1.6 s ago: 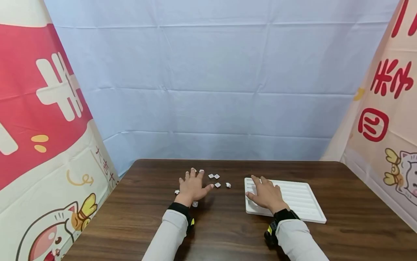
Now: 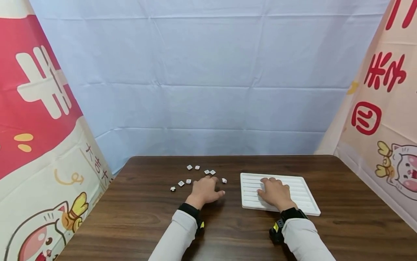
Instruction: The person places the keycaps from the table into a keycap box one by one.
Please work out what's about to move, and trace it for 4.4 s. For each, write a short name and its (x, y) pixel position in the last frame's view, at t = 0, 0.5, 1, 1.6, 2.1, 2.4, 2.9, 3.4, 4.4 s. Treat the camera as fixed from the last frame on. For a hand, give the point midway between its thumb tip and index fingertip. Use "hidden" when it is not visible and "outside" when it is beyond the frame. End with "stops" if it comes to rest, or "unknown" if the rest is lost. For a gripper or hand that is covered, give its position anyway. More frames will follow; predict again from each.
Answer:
white grooved keycap tray: (277, 193) (277, 193) (277, 193) (277, 193) (277, 193) (276, 192) (276, 192) (276, 191) (267, 191)
left hand: (226, 186) (234, 192) (243, 199) (253, 205) (254, 207) (253, 207) (251, 206) (246, 203) (224, 199)
right hand: (265, 186) (277, 186) (295, 187) (313, 190) (318, 202) unknown

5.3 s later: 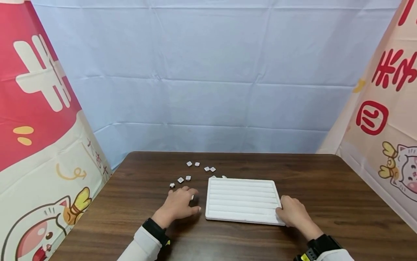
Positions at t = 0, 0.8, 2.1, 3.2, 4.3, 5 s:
white grooved keycap tray: (243, 200) (233, 203) stops
right hand: (285, 210) (275, 214) stops

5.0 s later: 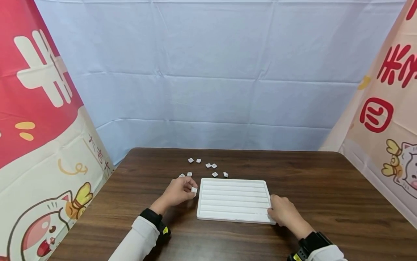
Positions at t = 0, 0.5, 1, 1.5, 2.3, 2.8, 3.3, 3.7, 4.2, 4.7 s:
small white keycap: (194, 190) (194, 187) (194, 189) (197, 188) (204, 181) (206, 180) (205, 181) (205, 181) (205, 182) hidden
left hand: (201, 191) (200, 188) (199, 190) (202, 189) (209, 183) (211, 181) (211, 183) (211, 183) (210, 183) (211, 179)

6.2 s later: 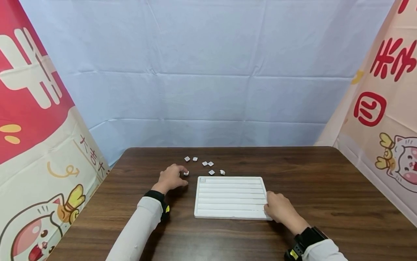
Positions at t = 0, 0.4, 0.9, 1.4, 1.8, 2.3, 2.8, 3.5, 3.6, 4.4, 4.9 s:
small white keycap: (177, 175) (177, 175) (177, 175) (177, 175) (177, 173) (178, 170) (180, 170) (181, 171) (182, 171) (186, 174) (190, 174)
left hand: (192, 178) (186, 177) (187, 175) (183, 178) (184, 177) (185, 170) (187, 171) (188, 172) (189, 171) (195, 176) (196, 176)

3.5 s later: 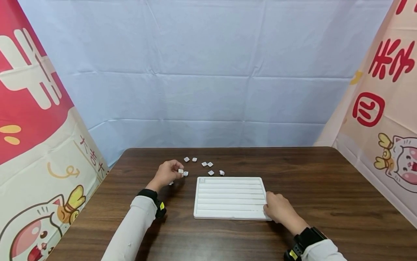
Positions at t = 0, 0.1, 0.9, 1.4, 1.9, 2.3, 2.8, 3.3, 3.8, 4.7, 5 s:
small white keycap: (180, 171) (181, 171) (186, 174) (189, 175) (191, 175) (192, 175) (196, 175) (203, 177) (206, 178) stops
left hand: (188, 172) (188, 172) (194, 176) (195, 176) (197, 176) (198, 176) (201, 177) (208, 178) (212, 179) stops

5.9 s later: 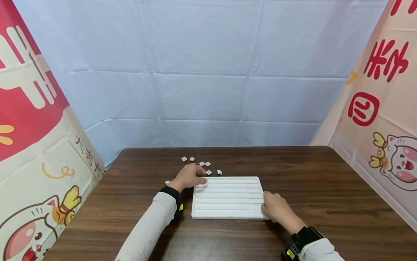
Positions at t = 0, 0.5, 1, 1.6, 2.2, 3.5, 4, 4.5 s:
small white keycap: (167, 182) (167, 182) hidden hidden hidden hidden (171, 173) (173, 173)
left hand: (211, 177) (214, 173) (209, 171) (192, 171) (183, 177) (177, 181) (179, 172) (181, 173)

